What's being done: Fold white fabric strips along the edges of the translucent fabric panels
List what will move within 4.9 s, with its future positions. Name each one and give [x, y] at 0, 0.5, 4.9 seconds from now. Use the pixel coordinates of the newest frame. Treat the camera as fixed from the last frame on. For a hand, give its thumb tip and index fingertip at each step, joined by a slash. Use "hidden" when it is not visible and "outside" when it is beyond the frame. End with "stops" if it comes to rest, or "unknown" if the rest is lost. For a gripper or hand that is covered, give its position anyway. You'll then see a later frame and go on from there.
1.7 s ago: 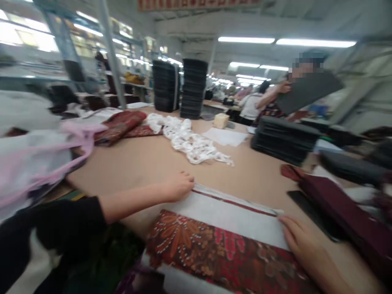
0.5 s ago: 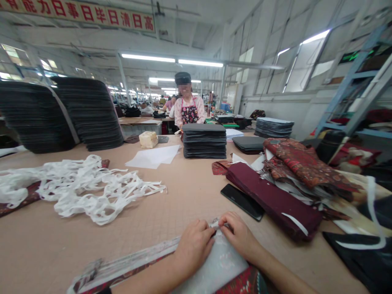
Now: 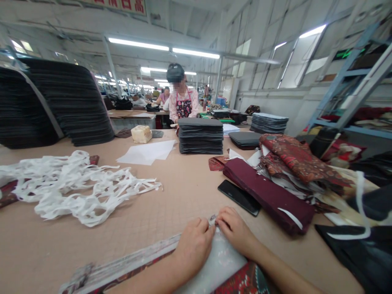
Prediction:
red floral fabric panels with translucent white border: [205, 274] [204, 276] outside
tangled pile of white fabric strips: [77, 186] [77, 186] [66, 190]
left hand: [210, 237]/[215, 230] [210, 236]/[215, 232] outside
right hand: [221, 221]/[220, 228] [219, 220]/[217, 222] [114, 201]/[119, 195]

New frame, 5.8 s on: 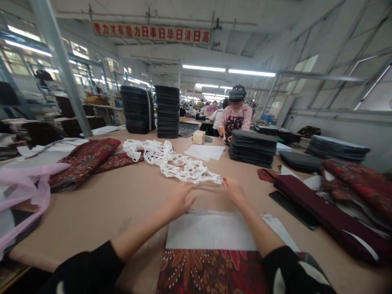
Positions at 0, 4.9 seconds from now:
red floral fabric panels with translucent white border: [211, 249] [223, 233]
left hand: [194, 197]/[197, 190] [245, 263]/[241, 259]
right hand: [224, 179]/[221, 179] [245, 234]/[238, 230]

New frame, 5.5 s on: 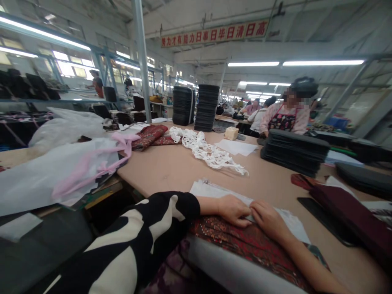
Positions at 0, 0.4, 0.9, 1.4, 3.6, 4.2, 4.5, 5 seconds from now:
red floral fabric panels with translucent white border: [242, 230] [249, 242] [257, 223] [244, 190] [217, 157] stops
left hand: [250, 225]/[242, 217] [250, 223]/[245, 214] [247, 221]/[242, 215] [250, 224]/[243, 219] [217, 170]/[220, 172] [210, 157]/[211, 156] stops
right hand: [253, 208]/[250, 211] [253, 208]/[252, 212] [256, 210]/[251, 212] [257, 214]/[251, 202] [220, 170]/[218, 173] [233, 158]/[233, 162] [231, 158]/[230, 161] [227, 159]/[228, 161]

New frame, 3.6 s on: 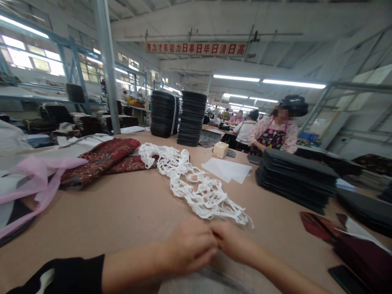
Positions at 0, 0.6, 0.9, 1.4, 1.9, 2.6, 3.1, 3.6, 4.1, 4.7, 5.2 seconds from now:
tangled pile of white fabric strips: [193, 184] [191, 179] [188, 177] [189, 178] [197, 179] [196, 185] [184, 173] [179, 170] [179, 172] stops
white fabric strip: hidden hidden hidden hidden hidden hidden hidden hidden hidden [380, 238] [281, 218]
left hand: [209, 250]/[214, 250] [195, 195]/[198, 191] [194, 196]/[197, 191] [194, 198]/[197, 191] [209, 205]/[203, 206] [224, 216]/[226, 202] [196, 196]/[195, 191] [187, 180]/[184, 180] [236, 215]/[239, 210] [216, 193]/[218, 192] [297, 231]/[285, 236]
right hand: [212, 234]/[209, 240] [229, 196]/[228, 202] [226, 197]/[225, 200] [220, 199]/[222, 202] [248, 197]/[243, 200] [231, 190]/[233, 189] [305, 195]/[305, 195] [287, 201]/[287, 201] [258, 205]/[257, 207] [387, 205]/[377, 206] [290, 220]/[282, 214]

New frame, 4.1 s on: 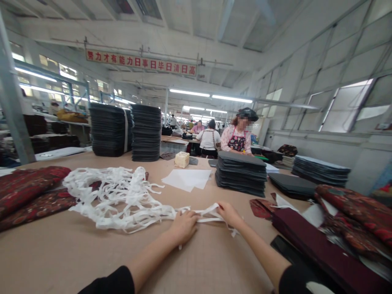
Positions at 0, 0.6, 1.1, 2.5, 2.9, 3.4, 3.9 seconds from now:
white fabric strip: hidden [289, 206] [224, 217] [222, 261] [235, 267] [271, 233] [250, 245]
thin knotted white fabric strip: hidden hidden hidden hidden [210, 271] [191, 218] [203, 260]
left hand: [197, 226]/[199, 219] [174, 209]/[177, 207] [234, 225]/[230, 232] [218, 262]/[218, 228] [218, 252]/[213, 225] [178, 202]/[178, 199] [219, 236]/[218, 223]
right hand: [216, 208]/[216, 210] [287, 181]/[283, 183] [229, 217]/[227, 212] [225, 251]/[224, 256] [236, 237]/[235, 244] [292, 208]/[297, 214] [240, 234]/[243, 241]

